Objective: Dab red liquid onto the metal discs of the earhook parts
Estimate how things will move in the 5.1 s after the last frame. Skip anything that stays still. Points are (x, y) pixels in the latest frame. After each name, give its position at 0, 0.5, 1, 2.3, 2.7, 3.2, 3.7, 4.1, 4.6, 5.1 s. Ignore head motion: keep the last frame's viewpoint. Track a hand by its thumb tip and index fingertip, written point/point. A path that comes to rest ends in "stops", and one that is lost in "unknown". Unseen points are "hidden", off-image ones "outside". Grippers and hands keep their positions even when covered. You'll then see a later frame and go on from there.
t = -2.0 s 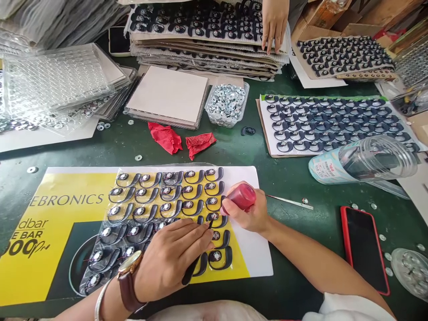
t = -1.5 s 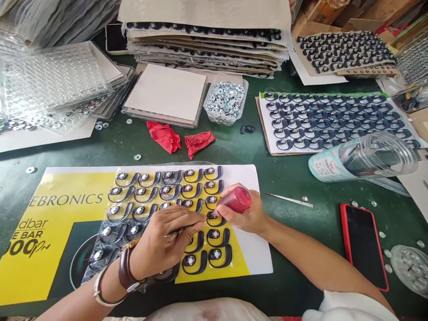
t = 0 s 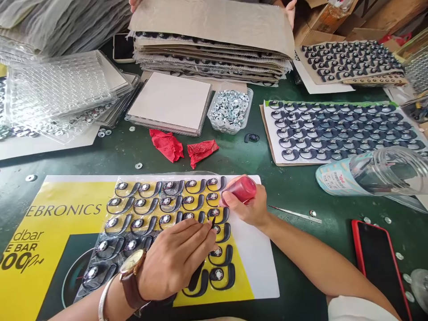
red squeeze bottle: (241, 190) (239, 189) (241, 189) (237, 176) (232, 178) (236, 174) (237, 172) (237, 173) (242, 166) (233, 161)
black tweezers: (204, 250) (202, 249) (197, 246) (199, 227) (201, 226) (201, 225) (193, 216) (185, 200) (180, 199) (199, 201)
left hand: (206, 252)/(217, 236) (204, 245)/(218, 235) (200, 241)/(217, 231) (201, 227)/(213, 215) (204, 225)/(215, 214) (204, 223)/(215, 214) (201, 212)/(213, 207) (203, 198)/(210, 198) (199, 197)/(205, 195) (201, 205)/(212, 197)
right hand: (223, 196)/(228, 193) (220, 196)/(226, 193) (224, 193)/(231, 200) (218, 183)/(224, 178) (215, 184)/(220, 180) (217, 180)/(224, 177) (221, 174)/(228, 182) (220, 176)/(227, 183) (222, 170)/(228, 170) (218, 164)/(223, 165)

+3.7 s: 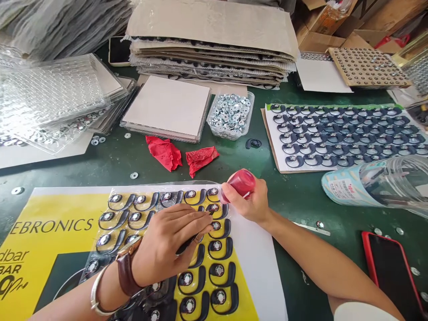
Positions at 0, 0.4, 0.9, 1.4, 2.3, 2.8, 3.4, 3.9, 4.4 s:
red squeeze bottle: (240, 184) (241, 185) (244, 180) (223, 167) (227, 165) (234, 160) (239, 162) (244, 164) (241, 165)
black tweezers: (193, 236) (184, 218) (178, 217) (199, 217) (207, 217) (206, 216) (202, 224) (202, 224) (187, 210)
left hand: (201, 230)/(214, 224) (203, 214)/(212, 215) (198, 213)/(206, 211) (201, 222)/(213, 212) (208, 230)/(217, 216) (207, 226)/(216, 215) (207, 221)/(216, 211) (206, 221)/(217, 211) (201, 204)/(211, 201)
right hand: (223, 187)/(230, 194) (221, 189)/(229, 196) (224, 184)/(230, 182) (219, 175)/(224, 175) (218, 173)/(224, 175) (221, 169)/(227, 176) unknown

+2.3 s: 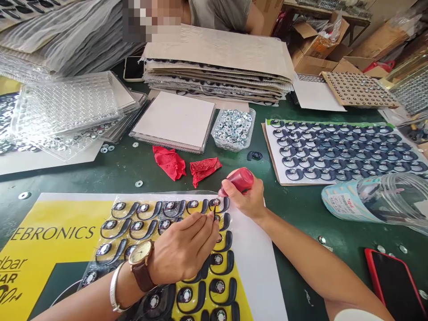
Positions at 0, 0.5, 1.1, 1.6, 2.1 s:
red squeeze bottle: (239, 181) (245, 177) (249, 179) stops
black tweezers: (210, 227) (210, 227) (206, 234) (205, 234) (192, 220)
left hand: (211, 241)/(220, 227) (210, 237)/(220, 226) (211, 232)/(220, 222) (210, 231)/(220, 221) (205, 214)/(215, 211)

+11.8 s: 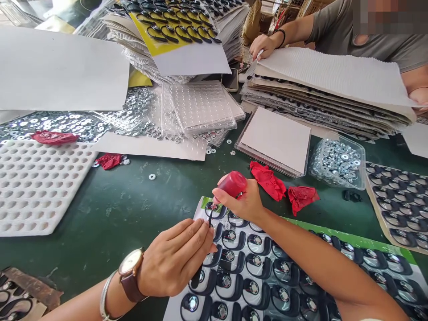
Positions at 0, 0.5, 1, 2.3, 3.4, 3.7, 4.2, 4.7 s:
red squeeze bottle: (231, 186) (233, 183) (236, 180) (238, 180) (229, 205) (233, 201) (230, 202) (234, 202)
black tweezers: (203, 247) (203, 237) (197, 243) (176, 213) (202, 258) (198, 257) (194, 260) (188, 264)
left hand: (210, 247)/(215, 236) (209, 246)/(214, 234) (206, 240)/(214, 231) (193, 207)/(200, 209) (204, 279)/(208, 272) (198, 283)/(205, 269) (193, 279)/(204, 264) (192, 271)/(201, 259)

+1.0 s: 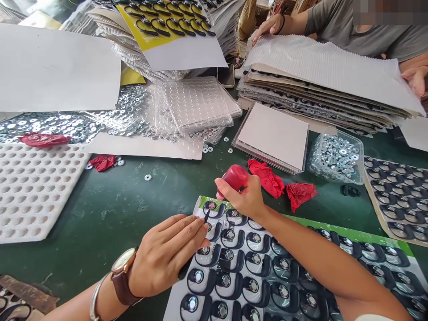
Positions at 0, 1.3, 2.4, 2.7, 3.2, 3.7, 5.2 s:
red squeeze bottle: (233, 179) (235, 179) (227, 205) (231, 200) (228, 201) (231, 201) (227, 229)
black tweezers: (195, 244) (172, 215) (201, 259) (196, 258) (192, 262) (186, 266) (184, 303)
left hand: (204, 241)/(211, 232) (189, 208)/(197, 209) (203, 280)/(206, 273) (196, 285)/(204, 270) (192, 281)/(202, 266) (190, 273)/(199, 260) (192, 311)/(197, 298)
right hand: (217, 182)/(225, 195) (215, 191)/(221, 189) (207, 213)/(213, 210) (214, 207)/(219, 205) (208, 209)/(215, 209) (213, 206)/(221, 218) (204, 243)/(215, 237)

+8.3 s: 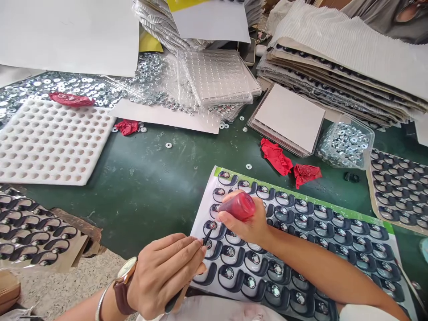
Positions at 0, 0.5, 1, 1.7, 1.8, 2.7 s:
red squeeze bottle: (238, 207) (238, 206) (242, 207) (233, 212) (239, 212) (233, 226)
black tweezers: (192, 266) (192, 262) (187, 256) (173, 244) (171, 253) (181, 302)
left hand: (197, 266)/(207, 255) (197, 264)/(207, 254) (193, 252)/(208, 248) (191, 236)/(201, 236) (189, 246)/(199, 245) (189, 302)/(199, 290)
right hand: (219, 214)/(225, 212) (220, 211)/(226, 208) (222, 213)/(231, 214) (214, 226)/(222, 218) (218, 230)/(226, 222) (213, 236)/(218, 229)

